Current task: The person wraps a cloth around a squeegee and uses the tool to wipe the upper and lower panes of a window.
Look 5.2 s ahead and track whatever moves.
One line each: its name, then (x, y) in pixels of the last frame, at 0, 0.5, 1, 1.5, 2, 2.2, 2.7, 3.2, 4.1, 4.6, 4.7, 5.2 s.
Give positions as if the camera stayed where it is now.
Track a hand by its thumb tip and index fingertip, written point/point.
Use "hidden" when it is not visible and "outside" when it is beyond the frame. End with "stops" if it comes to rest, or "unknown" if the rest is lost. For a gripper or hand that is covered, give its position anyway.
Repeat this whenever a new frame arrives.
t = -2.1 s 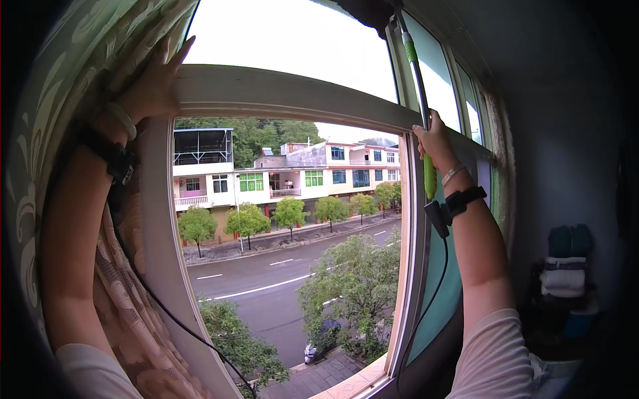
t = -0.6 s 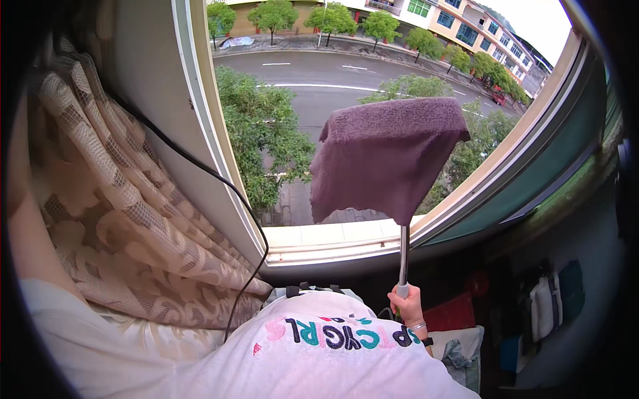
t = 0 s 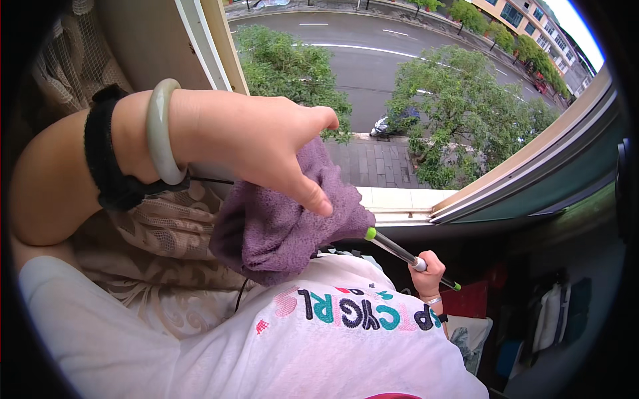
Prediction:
green squeegee with red blade and long pole: (391, 246) (362, 238) (362, 230) (362, 221) (331, 236) (329, 231) (329, 218) (295, 226) (292, 238) (285, 234) (291, 235) (294, 254)
purple cloth: (285, 219) (313, 188) (280, 162) (293, 190) (257, 211) (258, 236) (256, 213) (231, 196) (254, 186) (243, 190) (247, 189) (263, 213)
small gold binder clip: hidden hidden hidden hidden hidden hidden hidden hidden hidden (315, 201) (305, 222) (299, 238)
left hand: (320, 202)/(318, 127) (283, 185)/(313, 183) (304, 235)/(300, 226) (221, 194)/(252, 173) (224, 142)/(228, 137) (253, 217)/(287, 180) (220, 314)/(233, 303) (251, 251)/(224, 167) (256, 249)/(249, 167) (251, 248)/(238, 167) (260, 247)/(247, 168) (241, 204)/(267, 152)
right hand: (411, 256)/(420, 259) (358, 253)/(366, 248) (331, 235)/(330, 218) (360, 239)/(368, 229) (352, 255)/(360, 242) (350, 251)/(357, 239) (340, 244)/(348, 232) (311, 248)/(321, 233) (290, 228)/(285, 213) (323, 192)/(315, 194) (315, 214)/(308, 216) (307, 241)/(306, 230)

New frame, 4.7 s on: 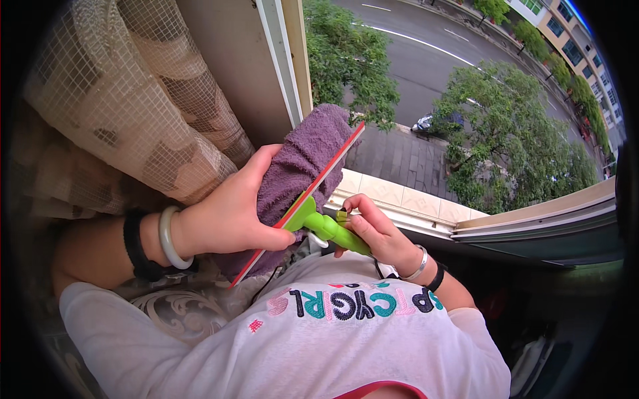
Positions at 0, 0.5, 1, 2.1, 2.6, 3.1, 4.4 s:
green squeegee with red blade and long pole: (327, 228) (324, 246) (313, 257) (431, 196) (427, 233) (389, 236) hidden
purple cloth: (295, 175) (308, 204) (271, 232) (295, 144) (292, 131) (407, 189) (377, 254)
small gold binder clip: (342, 215) (333, 231) (321, 242) hidden hidden hidden hidden
left hand: (296, 237)/(298, 150) (285, 189)/(327, 143) (282, 207)/(296, 201) (259, 75)/(307, 101) (239, 33)/(319, 56) (330, 267)/(360, 244) (333, 143)/(327, 116)
right hand: (354, 210)/(346, 210) (340, 236)/(341, 224) (327, 247)/(330, 238) (442, 195)/(428, 199) (437, 224)/(425, 228) (394, 204)/(389, 181) (360, 207)/(338, 194)

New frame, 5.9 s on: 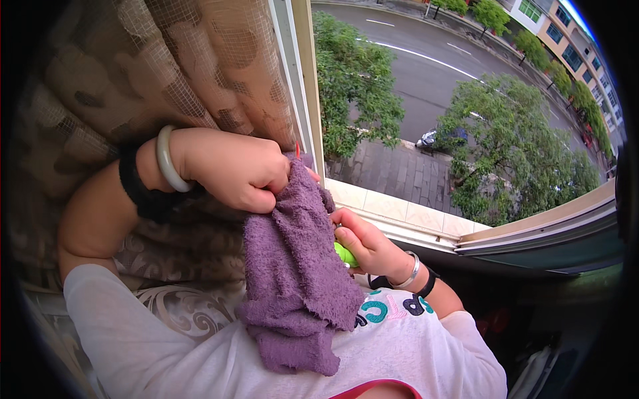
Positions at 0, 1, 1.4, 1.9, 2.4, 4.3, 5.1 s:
green squeegee with red blade and long pole: (343, 253) (322, 230) (321, 221) (317, 229) (397, 207) (419, 188) (394, 186)
purple cloth: (295, 264) (288, 192) (269, 223) (260, 191) (341, 166) (401, 146) (360, 185)
left hand: (263, 200)/(262, 197) (298, 332)/(297, 240) (211, 292)/(233, 270) (264, 312)/(273, 288) (239, 257)/(273, 263) (273, 181)/(305, 110) (279, 302)/(230, 246)
right hand: (335, 228)/(329, 230) (332, 206)/(331, 199) (336, 198)/(331, 197) (334, 207)/(329, 204) (376, 219)/(357, 195) (424, 173)/(405, 158) (412, 151)/(385, 140)

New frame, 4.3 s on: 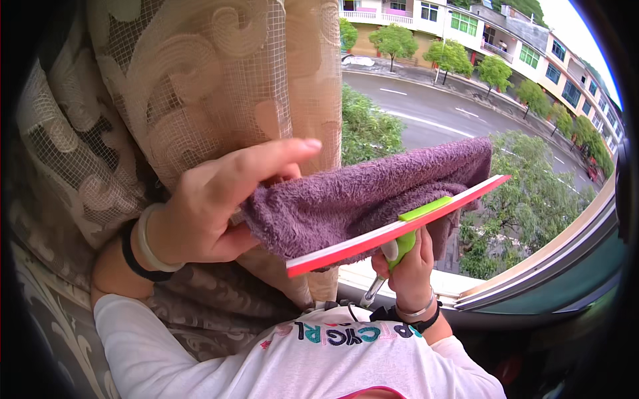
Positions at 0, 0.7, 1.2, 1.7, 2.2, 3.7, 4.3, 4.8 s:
green squeegee with red blade and long pole: (404, 239) (382, 237) (397, 211) (377, 209) (362, 223) (383, 235) (373, 259) (337, 303)
purple cloth: (364, 195) (336, 214) (357, 169) (343, 155) (344, 166) (328, 191) (327, 226) (296, 256)
left hand: (288, 216)/(309, 172) (283, 282)/(260, 241) (279, 235)/(302, 228) (298, 189)/(328, 166) (313, 210)/(310, 186) (247, 239)/(259, 224) (182, 252)/(205, 201) (301, 157)/(342, 169)
right hand: (409, 227)/(393, 216) (397, 209)/(376, 201) (410, 197)/(386, 189) (392, 192)/(366, 188) (377, 201)/(352, 200) (395, 214)/(370, 212) (383, 232)/(362, 230) (338, 276)/(325, 265)

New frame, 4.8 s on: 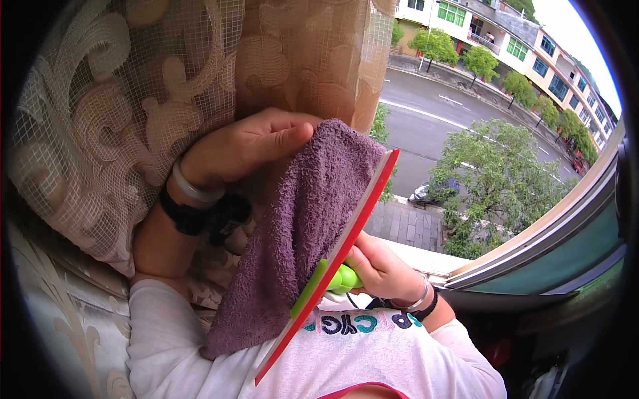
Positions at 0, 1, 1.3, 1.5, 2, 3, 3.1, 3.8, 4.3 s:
green squeegee with red blade and long pole: (339, 278) (316, 281) (339, 243) (368, 221) (348, 247) (344, 234) (343, 235) (333, 267) (341, 251)
purple cloth: (300, 229) (263, 240) (296, 200) (304, 184) (308, 196) (287, 177) (282, 186) (273, 186) (285, 202)
small gold binder clip: hidden (314, 259) (344, 222) hidden hidden hidden hidden hidden hidden
left hand: (312, 123)/(344, 142) (327, 165)/(345, 135) (304, 112)/(318, 77) (198, 218)/(201, 192) (216, 304)/(238, 292) (303, 221)/(292, 184) (301, 224)/(291, 185) (300, 242)/(298, 179) (299, 248)/(303, 181)
right hand: (340, 251)/(325, 240) (321, 253)/(319, 251) (353, 217)/(339, 220) (379, 203)/(356, 207) (366, 217)/(358, 202) (354, 207)/(333, 210) (353, 210)/(331, 215) (335, 238)/(318, 248) (351, 223)/(332, 233)

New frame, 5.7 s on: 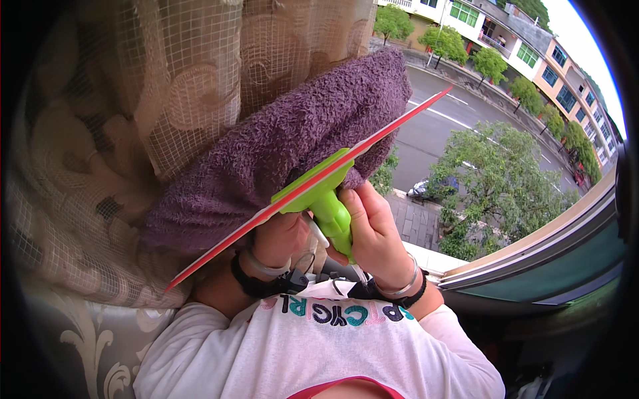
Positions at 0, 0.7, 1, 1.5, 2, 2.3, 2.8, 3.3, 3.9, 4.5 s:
green squeegee with red blade and long pole: (332, 216) (324, 229) (309, 239) (311, 261) (314, 219) (310, 222) (301, 222) (302, 220) (307, 215) (296, 227)
purple cloth: (280, 155) (275, 169) (282, 155) (303, 170) (276, 154) (275, 156) (272, 149) (276, 150) (274, 154) (269, 165)
small gold binder clip: hidden hidden hidden hidden (329, 195) (318, 198) (313, 196) (314, 191) (318, 191) (304, 200)
left hand: (284, 201)/(311, 176) (302, 195)/(323, 169) (282, 191)/(308, 168) (275, 187)/(302, 166) (285, 181)/(321, 171) (275, 181)/(313, 179) (260, 200)/(305, 202) (290, 185)/(312, 190) (272, 192)/(306, 183) (279, 212)/(303, 194)
right hand: (342, 192)/(327, 169) (329, 201)/(314, 220) (315, 209)/(298, 219) (312, 225)/(294, 234) (332, 208)/(336, 189) (327, 208)/(329, 202) (320, 209)/(325, 205) (315, 204)/(321, 198) (316, 205)/(320, 195) (308, 212)/(309, 200)

